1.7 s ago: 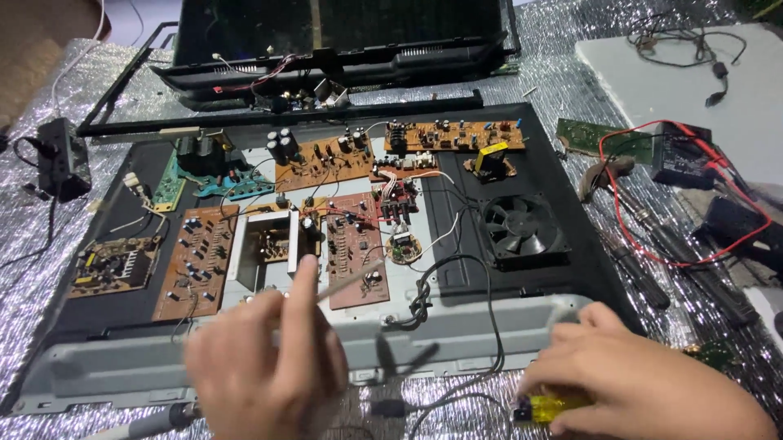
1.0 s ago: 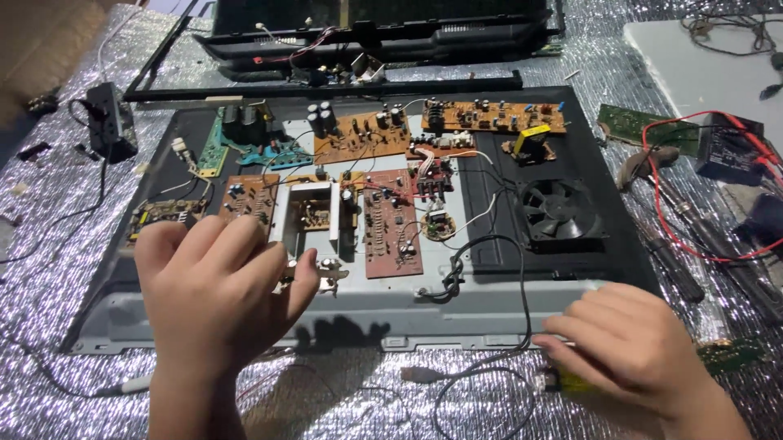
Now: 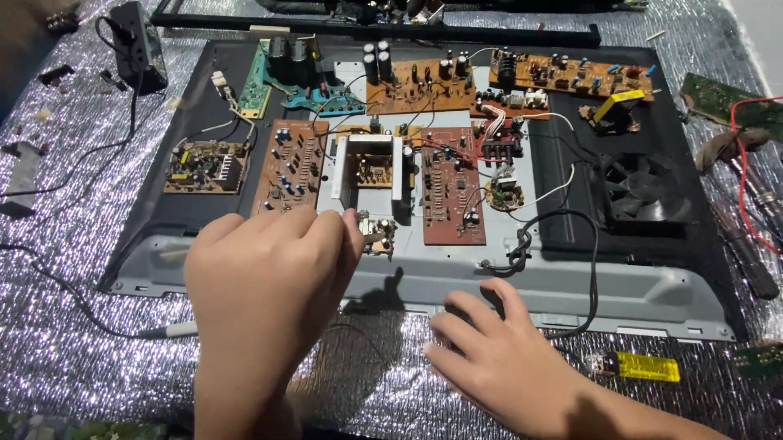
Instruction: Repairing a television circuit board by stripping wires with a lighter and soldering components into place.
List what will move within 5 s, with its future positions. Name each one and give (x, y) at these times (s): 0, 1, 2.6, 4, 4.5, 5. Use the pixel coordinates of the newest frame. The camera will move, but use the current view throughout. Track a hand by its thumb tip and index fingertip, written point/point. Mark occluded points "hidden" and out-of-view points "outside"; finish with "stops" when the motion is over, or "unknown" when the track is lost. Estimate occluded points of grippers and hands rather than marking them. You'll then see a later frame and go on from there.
translucent glue stick: (179, 254) (229, 222) (236, 236) (201, 277) hidden hidden
thin black wire: (355, 330) (427, 265) (410, 270) (415, 274) (419, 270) (408, 296)
left hand: (338, 209)/(320, 260) (356, 248)/(354, 246) (351, 243)/(351, 259) (199, 331)/(192, 341) unknown
right hand: (440, 374)/(438, 354) (448, 286)/(442, 270) (426, 282)/(421, 266) (420, 270)/(415, 256) (430, 287)/(428, 277) (424, 420)/(427, 420)

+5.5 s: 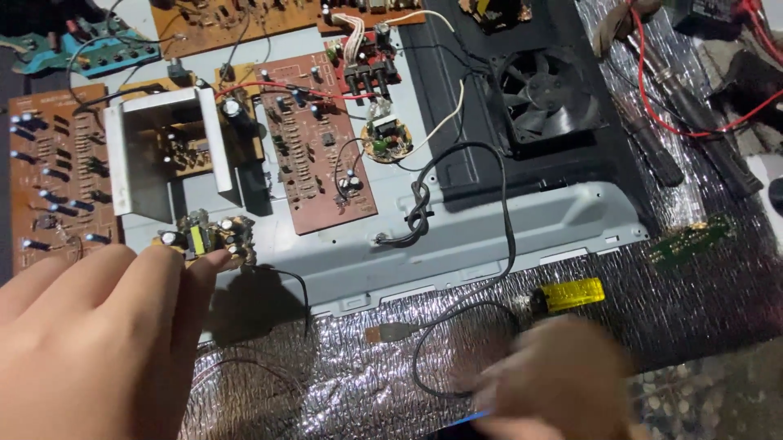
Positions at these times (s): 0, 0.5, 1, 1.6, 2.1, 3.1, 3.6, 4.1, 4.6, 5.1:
yellow lighter: (566, 295) (604, 260) (580, 261) stops
thin black wire: (300, 282) (300, 282) (300, 282) (268, 242) (276, 237) (274, 245) (276, 248) hidden hidden hidden
left hand: (195, 261)/(160, 318) (172, 244)/(136, 282) (148, 259)/(138, 276) (143, 256)/(144, 273) (143, 249)/(145, 269) (133, 263)/(140, 285) (122, 266)/(129, 288) (144, 265)/(155, 286) (142, 266)/(154, 285) (129, 262)/(138, 288)
right hand: (506, 392)/(515, 393) (612, 287)/(617, 250) (266, 296)/(261, 254) (249, 258)/(255, 241) (256, 250)/(260, 241) (258, 261)/(246, 242) (265, 259)/(250, 241) (260, 261)/(249, 244) (267, 262)/(254, 243) (267, 262)/(250, 241)

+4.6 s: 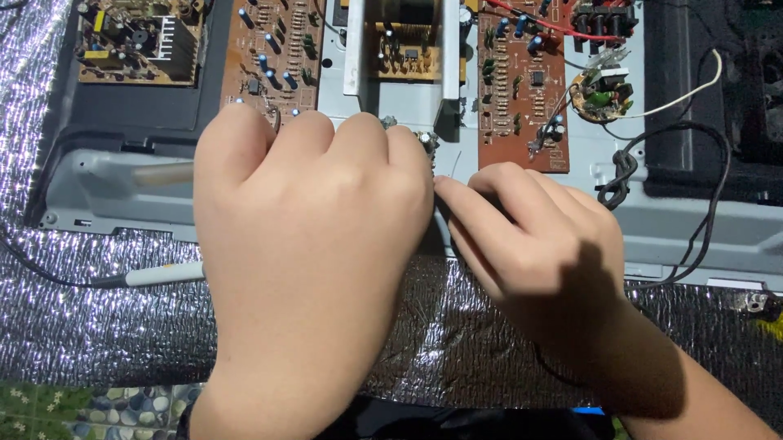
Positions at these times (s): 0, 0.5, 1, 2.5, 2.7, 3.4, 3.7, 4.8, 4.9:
translucent glue stick: (169, 174) (132, 192) (399, 209) (393, 224) (388, 222) outside (105, 380) (651, 321) (641, 327)
thin black wire: hidden hidden (431, 193) (434, 191) (436, 191) (439, 191) (439, 199) (462, 203) (462, 203)
left hand: (362, 172)/(375, 196) (367, 163)/(378, 195) (370, 203)/(349, 246) (374, 266)/(378, 243) (369, 268)/(379, 240) outside/(80, 329) (200, 427)/(204, 334) (413, 246)/(484, 243) (427, 248)/(475, 253)
right hand: (454, 204)/(450, 180) (459, 205)/(452, 177) (455, 211)/(447, 185) (461, 205)/(454, 183) (462, 208)/(454, 183) (467, 217)/(456, 176) (458, 213)/(458, 187) (661, 305)/(621, 273) (645, 309)/(609, 277)

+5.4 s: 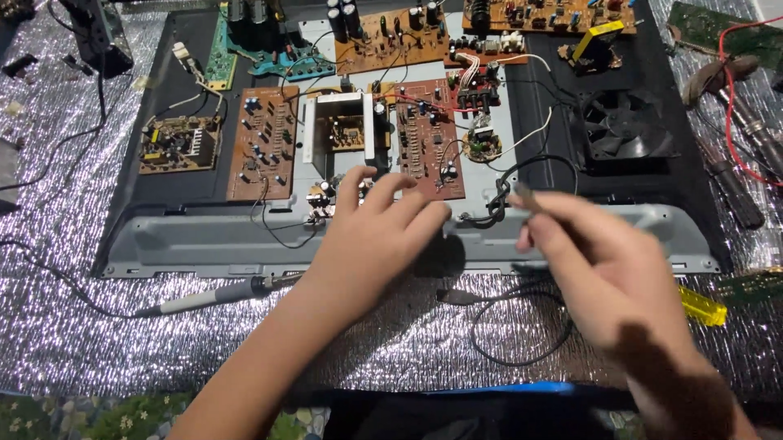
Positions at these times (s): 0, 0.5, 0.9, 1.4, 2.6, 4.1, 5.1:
translucent glue stick: (538, 210) (517, 153) (498, 177) (478, 196) (473, 197) (489, 196) (491, 202)
left hand: (423, 231)/(441, 203) (424, 177)/(433, 159) (423, 173)/(427, 168) (428, 172)/(427, 171) (431, 179)/(435, 164) (424, 183)/(428, 181) (424, 183)/(427, 179)
right hand: (533, 233)/(512, 198) (515, 168)/(529, 148) (506, 191)/(512, 179) (498, 198)/(500, 189) (500, 209)/(490, 187) (487, 205)/(473, 183) (491, 204)/(477, 190)

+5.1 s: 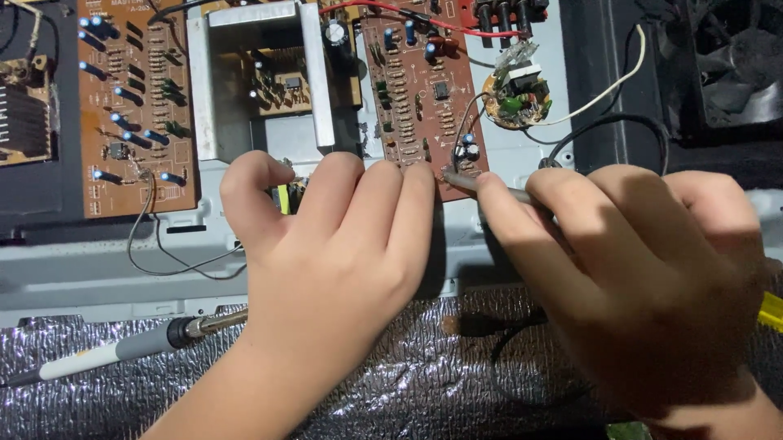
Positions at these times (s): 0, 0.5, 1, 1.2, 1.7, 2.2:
translucent glue stick: (516, 194) (511, 195) (512, 193) (466, 181) (473, 182) (461, 188)
right hand: (516, 194)/(493, 173) (508, 199)/(477, 171) (517, 195)/(489, 162) (511, 190)/(497, 155) (507, 190)/(503, 166) (504, 216)/(483, 172)

